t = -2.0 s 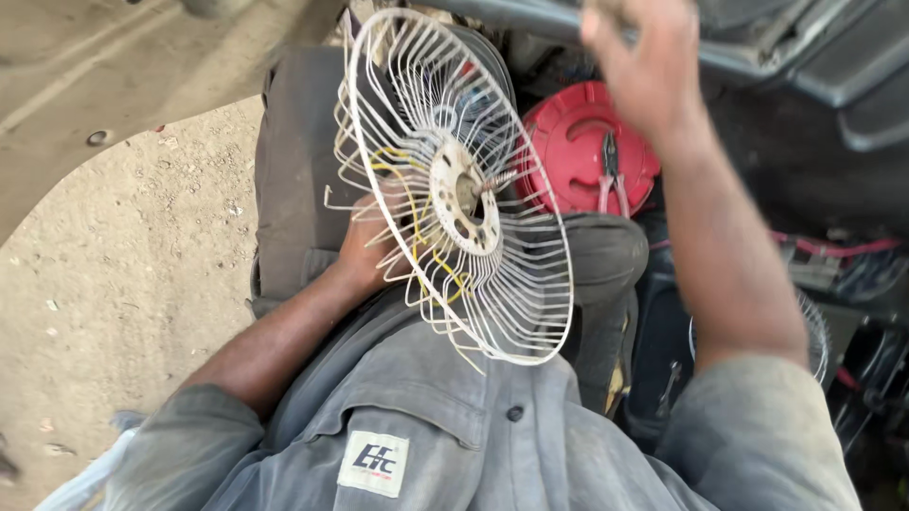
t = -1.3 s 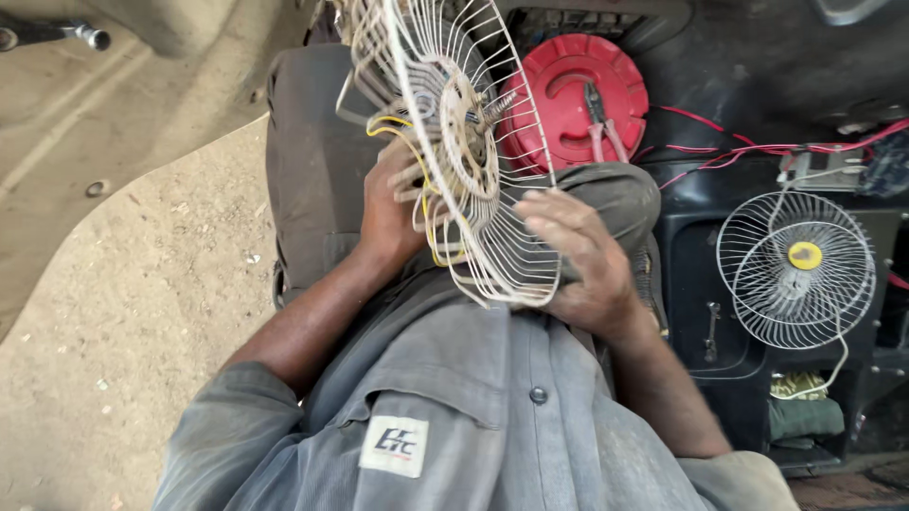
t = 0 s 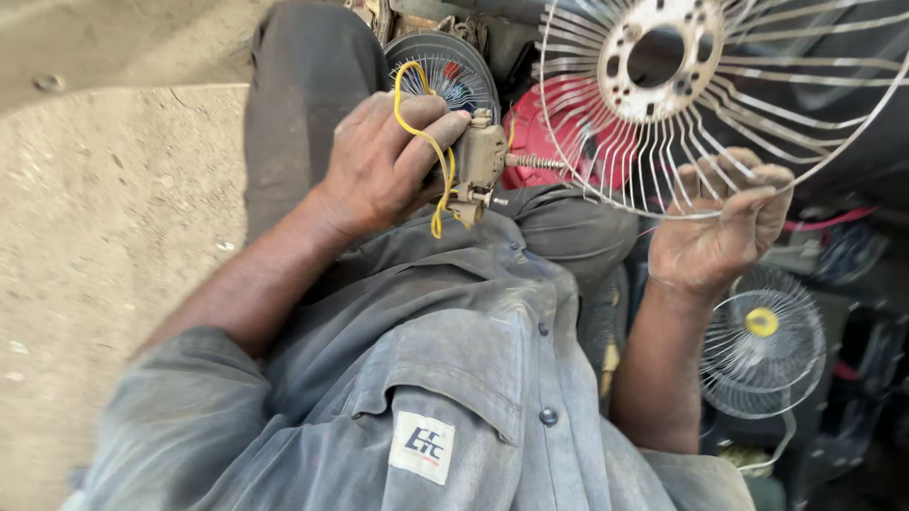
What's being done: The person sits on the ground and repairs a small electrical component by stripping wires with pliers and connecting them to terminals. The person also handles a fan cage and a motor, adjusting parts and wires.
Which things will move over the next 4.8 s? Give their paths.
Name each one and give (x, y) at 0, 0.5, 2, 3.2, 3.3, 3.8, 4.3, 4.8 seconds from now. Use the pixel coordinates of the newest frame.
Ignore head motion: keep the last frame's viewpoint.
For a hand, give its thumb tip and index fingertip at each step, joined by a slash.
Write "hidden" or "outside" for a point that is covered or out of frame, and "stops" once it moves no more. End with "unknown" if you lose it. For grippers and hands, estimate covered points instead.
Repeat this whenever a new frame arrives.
white wire fan cage with open hub plate: (658, 57) (668, 0) (650, 126) (601, 140) (601, 140) (604, 137) (601, 129) (615, 101)
fan motor with yellow wire: (479, 163) (483, 165) (450, 53) outside outside outside hidden hidden
left hand: (454, 166)/(462, 111) (438, 141)/(454, 111) (480, 96)/(436, 22) outside outside outside outside (540, 29)/(552, 35)
right hand: (762, 193)/(751, 179) (816, 142)/(806, 123) (719, 224)/(711, 213) (663, 219)/(658, 206) (663, 219)/(659, 206) (665, 218)/(660, 206) (674, 217)/(666, 209) (679, 180)/(666, 173)

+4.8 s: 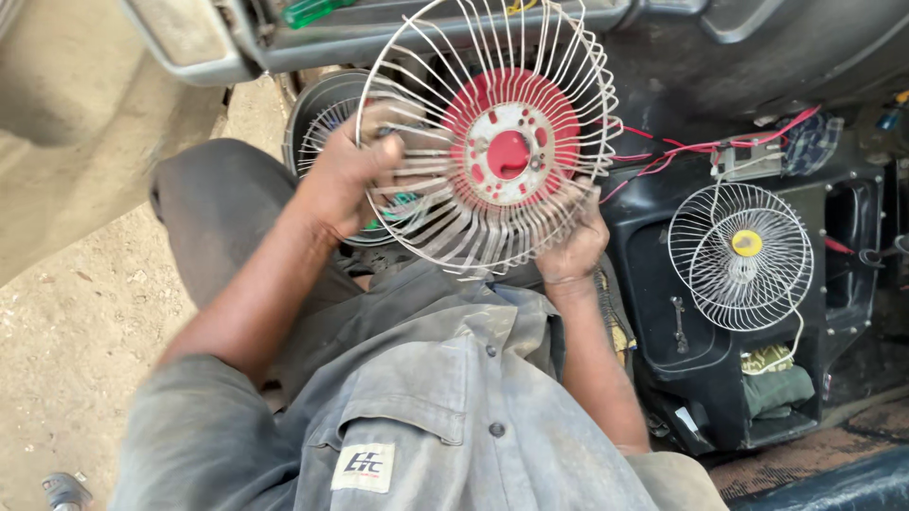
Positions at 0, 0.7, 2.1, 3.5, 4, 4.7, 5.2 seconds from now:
white wire fan cage with open hub plate: (503, 149) (528, 136) (353, 151) (334, 149) (355, 173) (379, 175) (384, 167)
pink-handled pliers: hidden hidden (538, 153) (449, 176) (482, 228) (479, 244) (486, 231)
left hand: (395, 138)/(418, 124) (465, 275)/(498, 254) (335, 138)/(345, 140) (318, 150)/(332, 150) (344, 176)/(357, 173) (368, 178)/(380, 177) (371, 172)/(385, 175)
right hand: (597, 186)/(583, 183) (518, 188)/(512, 155) (546, 195)/(546, 162) (510, 231)/(469, 177) (536, 305)/(496, 278) (513, 308)/(504, 305) (530, 272)/(513, 250)

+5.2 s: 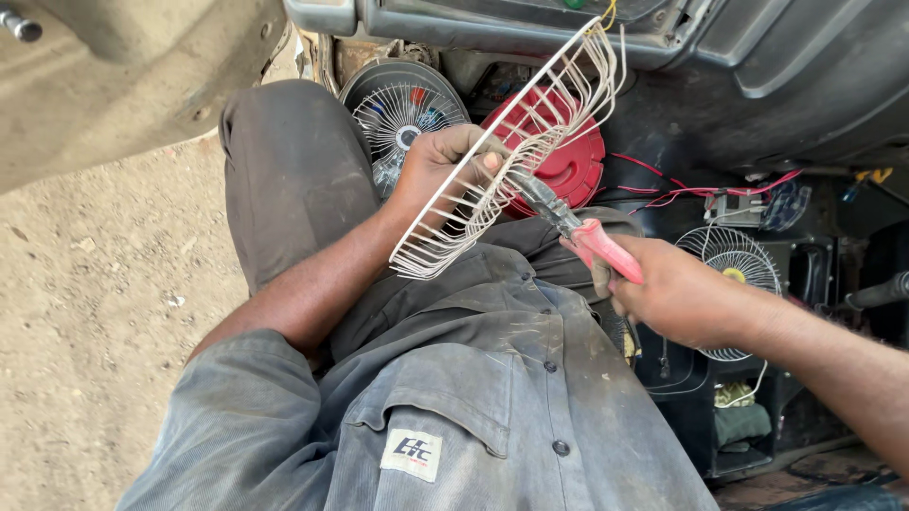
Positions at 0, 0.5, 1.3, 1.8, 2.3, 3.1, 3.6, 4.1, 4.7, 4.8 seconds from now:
white wire fan cage with open hub plate: (507, 156) (478, 165) (496, 160) (500, 168) (465, 150) (434, 141) (496, 172) (468, 155) stops
pink-handled pliers: (579, 234) (583, 173) (584, 203) (596, 174) (582, 175) (575, 170) (567, 164) stops
left hand: (497, 158)/(503, 164) (489, 140)/(494, 149) (500, 145)/(506, 150) (492, 143)/(488, 149) (462, 124)/(463, 133) (432, 112)/(437, 116) (500, 153)/(502, 151) (489, 149)/(486, 144) (478, 140)/(470, 149) (479, 140)/(467, 152)
right hand: (617, 278)/(601, 256) (647, 198)/(654, 178) (643, 273)/(614, 206) (640, 190)/(648, 163) (591, 206)/(592, 182) (577, 182)/(575, 163) (513, 156)/(501, 140) (475, 141)/(468, 146) (478, 159)/(481, 145) (483, 156)/(481, 142)

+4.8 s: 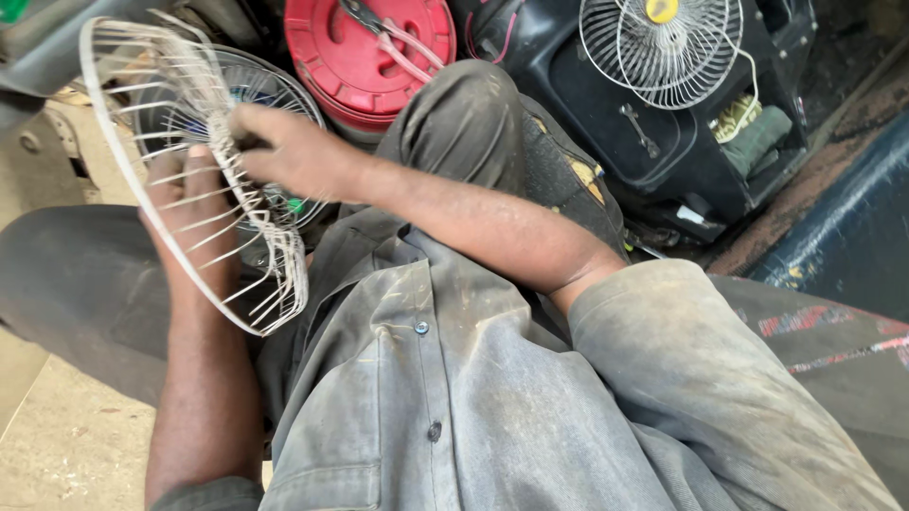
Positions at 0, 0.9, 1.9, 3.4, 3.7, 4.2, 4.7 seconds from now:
white wire fan cage with open hub plate: (216, 170) (293, 182) (297, 181) (296, 178) (296, 176) (291, 173) (282, 171)
left hand: (200, 151)/(213, 167) (260, 152)/(254, 162) (265, 145)/(266, 168) (275, 154)/(281, 158) (268, 145)/(275, 164) (266, 149)/(275, 158) (270, 149)/(276, 154)
right hand: (229, 159)/(217, 142) (284, 167)/(273, 162) (288, 165)/(285, 169) (290, 168)/(283, 161) (291, 170)/(280, 155) (291, 166)/(280, 154) (285, 164)/(277, 149)

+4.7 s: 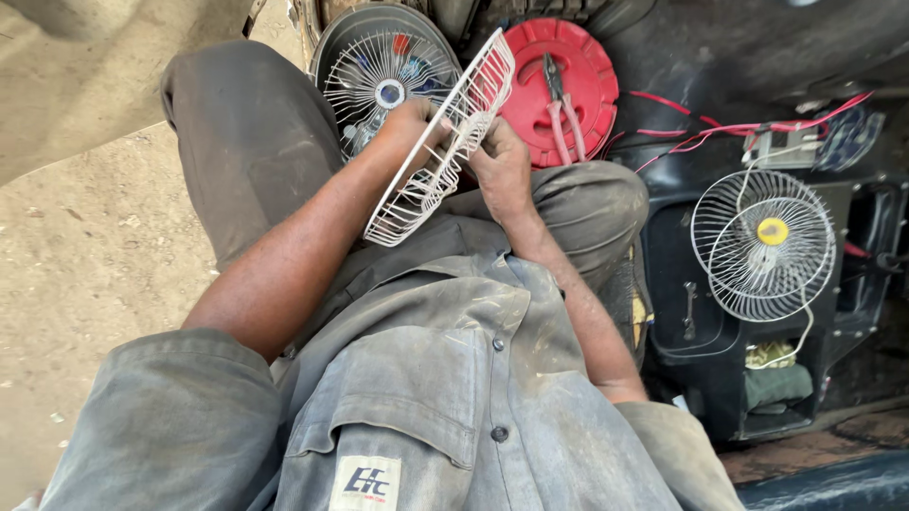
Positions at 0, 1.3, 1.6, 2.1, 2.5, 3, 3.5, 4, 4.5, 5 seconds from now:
white wire fan cage with open hub plate: (450, 142) (456, 137) (456, 139) (454, 136) (454, 137) (455, 136) (456, 135) (451, 137) (421, 86) (410, 110)
left hand: (452, 121)/(450, 126) (461, 122)/(457, 124) (461, 125)/(458, 126) (459, 122)/(457, 124) (458, 123)/(452, 126) (458, 123)/(453, 127) (454, 119)/(452, 125) (455, 122)/(457, 127) (432, 45)/(424, 31) (425, 99)/(427, 85)
right hand: (464, 140)/(465, 125) (473, 138)/(473, 124) (485, 128)/(465, 131) (485, 135)/(471, 126) (471, 139)/(472, 130) (471, 137)/(466, 125) (472, 132)/(468, 128) (483, 136)/(478, 128) (538, 111)/(527, 117) (539, 120)/(531, 117)

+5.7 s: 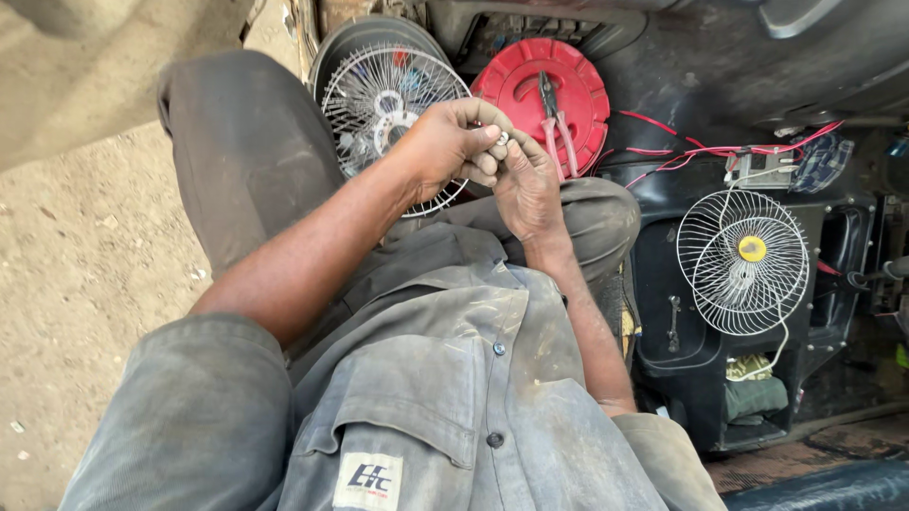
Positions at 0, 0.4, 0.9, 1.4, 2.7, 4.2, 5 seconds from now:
small metal bolt with nut: (501, 139) (502, 136) (498, 136) (499, 138) (499, 125) (488, 127) (481, 118)
left hand: (496, 125)/(506, 127) (500, 128)/(506, 125) (494, 137)/(496, 126) (493, 139)/(504, 130) (498, 126)/(501, 120) (486, 117)/(471, 134) (484, 113)/(474, 105)
right hand: (515, 142)/(499, 128) (517, 138)/(502, 129) (513, 135)/(498, 122) (513, 138)/(495, 122) (511, 134)/(500, 129) (486, 143)/(484, 137) (480, 142)/(477, 137)

